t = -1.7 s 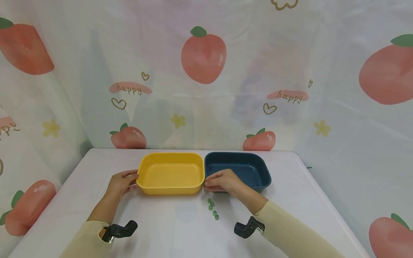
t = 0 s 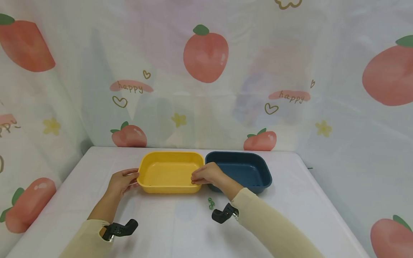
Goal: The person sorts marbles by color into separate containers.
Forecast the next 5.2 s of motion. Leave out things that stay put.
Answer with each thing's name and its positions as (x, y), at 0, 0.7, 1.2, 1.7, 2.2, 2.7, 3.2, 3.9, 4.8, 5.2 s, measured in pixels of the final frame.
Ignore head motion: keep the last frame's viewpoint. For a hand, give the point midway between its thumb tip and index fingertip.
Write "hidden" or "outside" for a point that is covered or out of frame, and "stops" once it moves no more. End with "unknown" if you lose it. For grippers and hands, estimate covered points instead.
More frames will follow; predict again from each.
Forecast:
green glass marble: (215, 212) (215, 212) (215, 212) (214, 213) (215, 212) (215, 205) (210, 192) (199, 176) hidden hidden
right hand: (199, 176) (223, 190) (225, 203) (221, 209) (221, 209) (222, 203) (218, 189) (207, 172) (204, 175) (213, 179)

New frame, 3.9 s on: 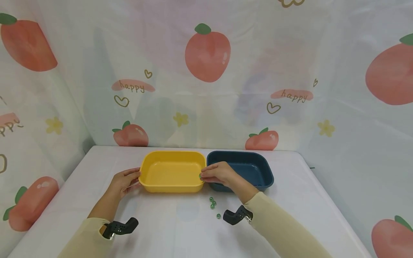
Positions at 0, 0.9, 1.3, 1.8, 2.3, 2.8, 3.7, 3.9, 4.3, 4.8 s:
green glass marble: (219, 216) (219, 216) (219, 216) (219, 216) (219, 216) (218, 215) (217, 212) (217, 206) (214, 197) (209, 188)
right hand: (209, 172) (205, 174) (215, 179) (229, 198) (228, 211) (226, 214) (225, 210) (225, 204) (222, 195) (217, 187)

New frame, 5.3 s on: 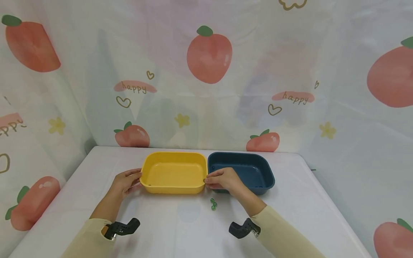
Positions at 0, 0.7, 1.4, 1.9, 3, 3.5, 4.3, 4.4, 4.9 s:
green glass marble: (205, 180) (198, 180) (157, 175) (157, 175) hidden hidden hidden hidden hidden
green glass marble: (215, 204) (215, 204) (215, 204) (215, 204) (214, 204) (214, 204) (210, 201) (209, 198) (203, 185)
right hand: (213, 179) (208, 176) (216, 186) (223, 195) (221, 201) (222, 201) (218, 197) (217, 194) (212, 181)

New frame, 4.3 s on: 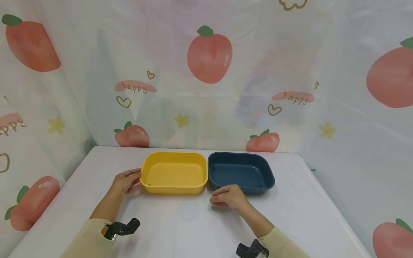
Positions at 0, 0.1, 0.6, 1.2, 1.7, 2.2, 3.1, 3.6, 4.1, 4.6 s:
green glass marble: (210, 201) (209, 198) (203, 185) (202, 179) hidden hidden hidden hidden hidden hidden
right hand: (219, 197) (218, 194) (212, 181) (211, 175) (211, 176) (218, 187) (221, 196) (219, 197) (220, 198) (217, 194)

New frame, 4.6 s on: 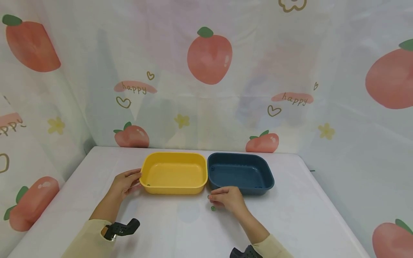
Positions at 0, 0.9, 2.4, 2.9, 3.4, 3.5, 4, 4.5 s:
green glass marble: (208, 197) (202, 179) hidden hidden hidden hidden hidden hidden
green glass marble: (213, 209) (213, 209) (213, 208) (212, 209) (213, 210) (212, 209) (211, 204) (208, 190)
right hand: (217, 194) (211, 178) (220, 203) (220, 206) (220, 206) (220, 206) (219, 201) (216, 188)

